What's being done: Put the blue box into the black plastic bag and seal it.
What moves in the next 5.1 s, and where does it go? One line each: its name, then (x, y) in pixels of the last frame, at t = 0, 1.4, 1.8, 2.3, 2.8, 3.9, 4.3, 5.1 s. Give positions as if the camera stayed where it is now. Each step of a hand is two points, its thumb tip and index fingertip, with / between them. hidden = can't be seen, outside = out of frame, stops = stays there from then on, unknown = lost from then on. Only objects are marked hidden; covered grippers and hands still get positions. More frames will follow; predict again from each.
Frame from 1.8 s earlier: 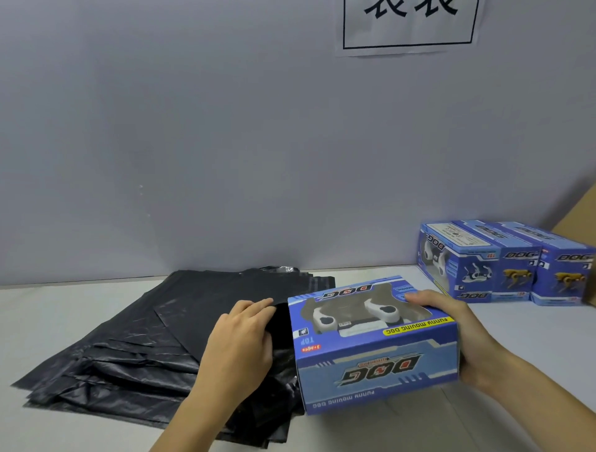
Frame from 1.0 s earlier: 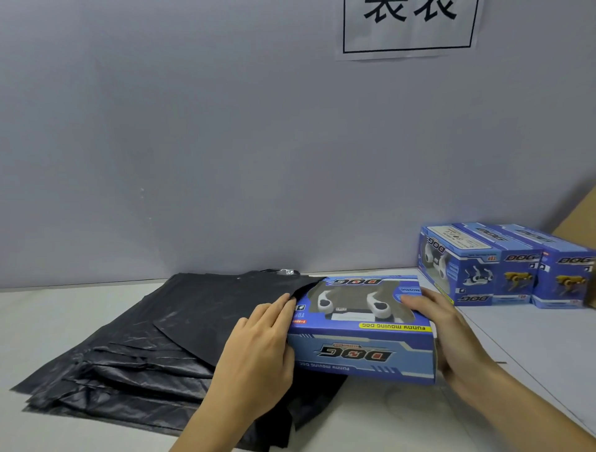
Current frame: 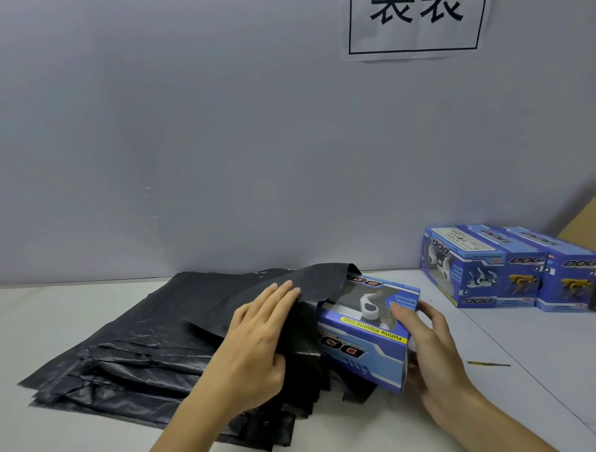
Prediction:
blue toy dog box: (354, 328) (347, 336) (363, 339) (342, 331) (324, 337) (322, 336) (319, 339) hidden
black plastic mailing bag: (275, 322) (288, 325) (298, 318) (309, 312) (313, 316) (314, 324) (320, 324) (317, 336)
left hand: (275, 351)/(298, 282) (297, 384)/(312, 311) (322, 392)/(336, 317) (284, 367)/(320, 321) (314, 342)/(312, 309) (296, 318)/(300, 274) (262, 333)/(266, 329) (268, 349)/(285, 343)
right hand: (391, 303)/(403, 299) (357, 346)/(374, 306) (356, 341)/(380, 302) (357, 342)/(373, 307) (372, 338)/(380, 312) (373, 357)/(377, 365) (384, 347)/(391, 350) (379, 351)/(368, 353)

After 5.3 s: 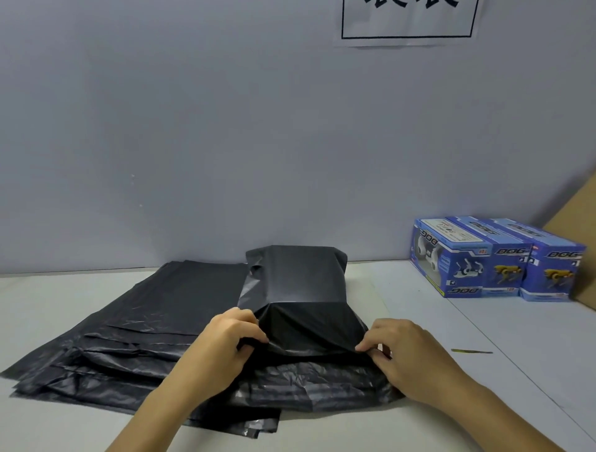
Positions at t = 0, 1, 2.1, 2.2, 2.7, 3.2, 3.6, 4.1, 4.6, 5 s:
black plastic mailing bag: (301, 324) (302, 324) (303, 300) (303, 300) (307, 305) (311, 303) (317, 319) stops
left hand: (254, 342)/(272, 339) (239, 365)/(263, 363) (251, 334)/(263, 334) (252, 329)/(265, 329) (256, 326)/(251, 340) (250, 310)/(259, 321) (253, 305)/(261, 327) (261, 310)/(274, 336) (263, 331)/(256, 349) (260, 349)/(284, 329)
right hand: (364, 344)/(351, 345) (378, 374)/(367, 374) (382, 317)/(384, 324) (379, 315)/(382, 323) (375, 320)/(374, 328) (384, 313)/(381, 314) (384, 313)/(382, 320) (372, 326)/(367, 339) (362, 326)/(366, 338) (362, 319)/(373, 310)

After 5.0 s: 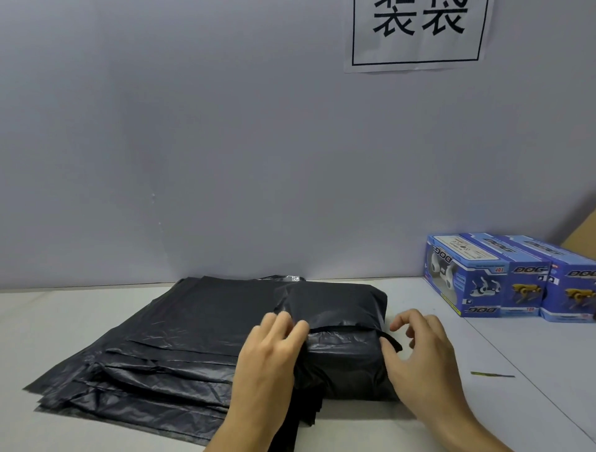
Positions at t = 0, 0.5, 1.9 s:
black plastic mailing bag: (335, 341) (334, 341) (335, 314)
left hand: (276, 368)/(299, 349) (283, 344)/(291, 336) (313, 331)/(312, 324)
right hand: (378, 339)/(388, 330) (389, 341)/(373, 337) (365, 325)/(374, 313)

